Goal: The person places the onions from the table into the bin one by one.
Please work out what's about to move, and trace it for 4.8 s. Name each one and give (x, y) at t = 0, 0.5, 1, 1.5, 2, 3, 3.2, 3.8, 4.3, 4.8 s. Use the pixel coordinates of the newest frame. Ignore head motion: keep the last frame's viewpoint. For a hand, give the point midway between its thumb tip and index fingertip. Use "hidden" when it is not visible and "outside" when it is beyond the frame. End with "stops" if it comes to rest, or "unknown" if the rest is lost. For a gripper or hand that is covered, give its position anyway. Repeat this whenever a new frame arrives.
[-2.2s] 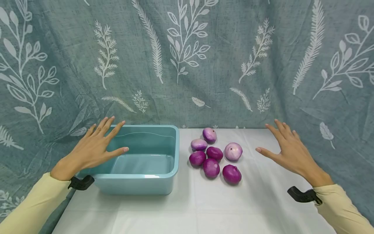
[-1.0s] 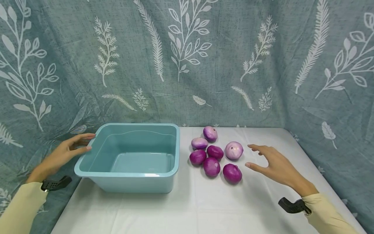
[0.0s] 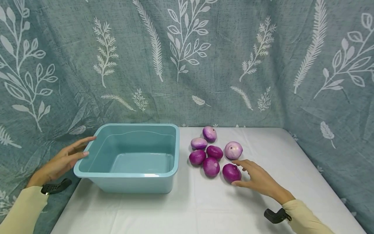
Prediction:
dark purple onion: (231, 173) (232, 172) (231, 172) (232, 167) (226, 158) (203, 147) (197, 146) (180, 146) (119, 172) (119, 172)
right hand: (235, 171) (234, 169) (233, 170) (234, 164) (229, 156) (207, 146) (201, 145) (185, 145) (181, 149) (205, 146)

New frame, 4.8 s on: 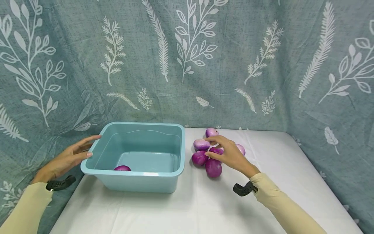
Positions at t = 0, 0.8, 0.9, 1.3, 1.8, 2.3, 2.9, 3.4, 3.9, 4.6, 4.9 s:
pale pink onion: (240, 150) (240, 150) (240, 150) (236, 153) (238, 152) (237, 149) (229, 145) (222, 143) (214, 140) (199, 139) (190, 141)
right hand: (209, 147) (238, 149) (238, 149) (238, 150) (239, 149) (240, 146) (232, 143) (226, 141) (218, 139) (203, 138) (195, 140)

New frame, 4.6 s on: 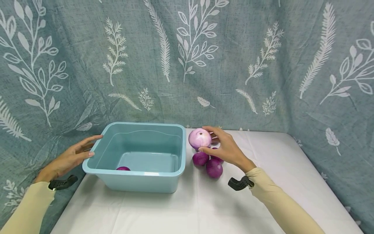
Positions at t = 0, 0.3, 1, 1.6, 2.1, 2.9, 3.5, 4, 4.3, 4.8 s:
pale pink onion: (200, 139) (191, 141) (170, 149) (170, 166) stops
dark purple onion: (217, 158) (217, 158) (217, 158) (217, 158) (217, 158) (218, 155) (222, 151) (222, 149) (219, 147) (211, 145)
right hand: (204, 138) (196, 140) (188, 142) (216, 144) (221, 147) (221, 152) (225, 149) (224, 146) (222, 145) (215, 142)

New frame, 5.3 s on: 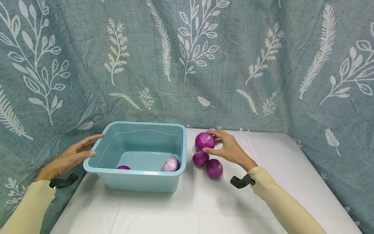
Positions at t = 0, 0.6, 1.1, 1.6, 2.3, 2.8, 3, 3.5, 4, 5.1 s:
dark purple onion: (205, 142) (198, 140) (187, 140) (169, 156) (137, 157) stops
magenta onion: (214, 169) (214, 169) (214, 169) (214, 169) (214, 169) (214, 169) (214, 169) (215, 168) (217, 166) (214, 148)
right hand: (208, 140) (201, 138) (192, 139) (189, 141) (217, 152) (219, 163) (218, 165) (218, 166) (220, 164) (218, 147)

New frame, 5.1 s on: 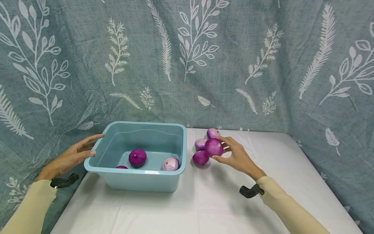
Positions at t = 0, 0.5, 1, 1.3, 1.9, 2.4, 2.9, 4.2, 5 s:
magenta onion: (214, 148) (205, 144) (196, 141) (189, 141) (174, 149) (143, 164) stops
right hand: (218, 147) (209, 143) (199, 141) (194, 140) (183, 146) (195, 141) (212, 135) (218, 133) (220, 131)

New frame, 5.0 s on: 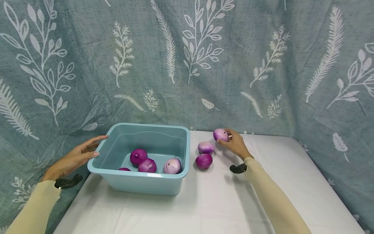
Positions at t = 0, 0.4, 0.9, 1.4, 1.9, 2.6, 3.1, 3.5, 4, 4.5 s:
violet and white onion: (220, 135) (219, 135) (214, 133) (205, 131) (195, 131) (178, 142) (155, 157) stops
right hand: (224, 134) (221, 134) (217, 132) (209, 131) (200, 131) (189, 139) (203, 136) (213, 140) (211, 143) (210, 144)

